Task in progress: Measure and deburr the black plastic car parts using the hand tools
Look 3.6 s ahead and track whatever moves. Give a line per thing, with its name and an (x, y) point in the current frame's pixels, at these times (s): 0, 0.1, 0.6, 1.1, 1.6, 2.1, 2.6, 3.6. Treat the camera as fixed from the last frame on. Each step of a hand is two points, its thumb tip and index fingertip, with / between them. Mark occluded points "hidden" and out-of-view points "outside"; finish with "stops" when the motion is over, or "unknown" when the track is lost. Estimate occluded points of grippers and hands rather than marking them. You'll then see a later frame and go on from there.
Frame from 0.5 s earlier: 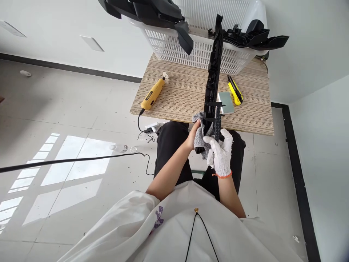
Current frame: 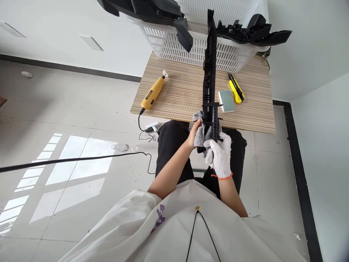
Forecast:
black caliper: (215, 124) (215, 124) (212, 128) (211, 127) (210, 127) (210, 127) (210, 127) (252, 115)
right hand: (210, 138)/(218, 137) (211, 137)/(218, 141) (211, 141)/(211, 136) (210, 142)/(213, 139) (209, 142)/(212, 138) (209, 142)/(212, 138) (208, 141)/(211, 139) (244, 125)/(247, 119)

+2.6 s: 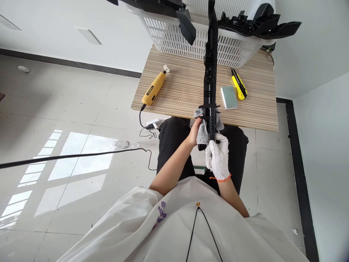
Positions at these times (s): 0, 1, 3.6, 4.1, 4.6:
long black plastic trim with pointed tip: (210, 71) (210, 75) hidden outside outside
grey cloth: (203, 129) (208, 130) (197, 121) (198, 120) (205, 121)
black caliper: (213, 124) (256, 113) hidden (252, 102) (252, 102)
left hand: (203, 115)/(210, 119) (202, 114)/(213, 119) (191, 110)/(196, 117) (191, 109)/(194, 119) (207, 114)/(205, 119)
right hand: (210, 138)/(213, 137) (247, 122)/(250, 116) unknown

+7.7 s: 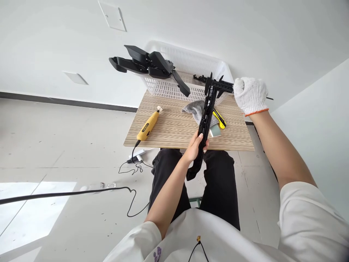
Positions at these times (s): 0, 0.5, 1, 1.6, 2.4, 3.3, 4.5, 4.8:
black caliper: (226, 87) (226, 87) (225, 88) (225, 89) (225, 89) (225, 112) (217, 118) (217, 117)
right hand: (237, 81)/(237, 93) (236, 85)/(237, 92) (236, 81)/(234, 83) (236, 81)/(235, 81) (234, 82)/(235, 89) (236, 103)/(232, 99) (225, 115)/(224, 108) (226, 114)/(226, 108)

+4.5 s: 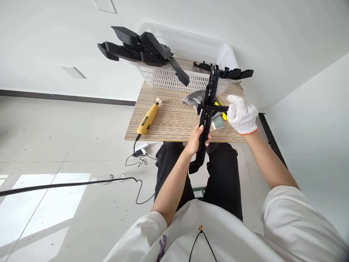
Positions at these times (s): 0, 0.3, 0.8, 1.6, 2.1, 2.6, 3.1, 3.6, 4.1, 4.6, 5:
black caliper: (220, 108) (220, 108) (220, 110) (220, 112) (216, 101) (221, 64) (240, 61) (225, 95) (219, 99) (221, 111) (224, 101)
long black plastic trim with bent end: (206, 119) (206, 119) (206, 119) (205, 119) (206, 119) (221, 88) (222, 83) (213, 80) (212, 83) (215, 83) (215, 81)
left hand: (204, 124)/(207, 128) (205, 124)/(208, 127) (205, 123)/(208, 127) (205, 124)/(208, 127) (199, 121)/(209, 128) (214, 135)/(217, 132) (213, 137)/(214, 129) (211, 135)/(211, 128) stops
right hand: (229, 105)/(228, 98) (230, 104)/(230, 97) (229, 107)/(227, 100) (230, 110)/(231, 115) (216, 111)/(222, 116) (218, 91)/(229, 100) (228, 83)/(239, 97) (235, 94)/(238, 112) (226, 107)/(226, 95) (220, 112)/(228, 119) (228, 98)/(235, 118)

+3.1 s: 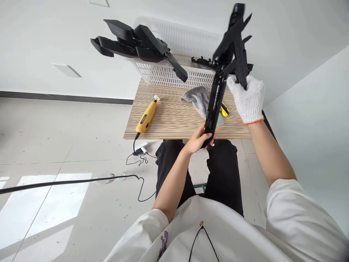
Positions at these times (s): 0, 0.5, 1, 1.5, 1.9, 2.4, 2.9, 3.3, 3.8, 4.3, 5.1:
black caliper: (239, 55) (224, 91) (218, 95) (221, 108) (223, 97) (228, 97) (230, 98) (227, 98) stops
long black plastic trim with bent end: (221, 78) (212, 75) (211, 78) (214, 79) stops
right hand: (228, 78)/(239, 93) (234, 89)/(238, 108) (226, 103)/(225, 91) (220, 108)/(228, 115) (228, 93)/(235, 114) (237, 94)/(240, 110) (240, 95)/(242, 107) (235, 100)/(236, 104) (237, 101)/(237, 105) (238, 99)/(234, 101) (239, 97)/(234, 102)

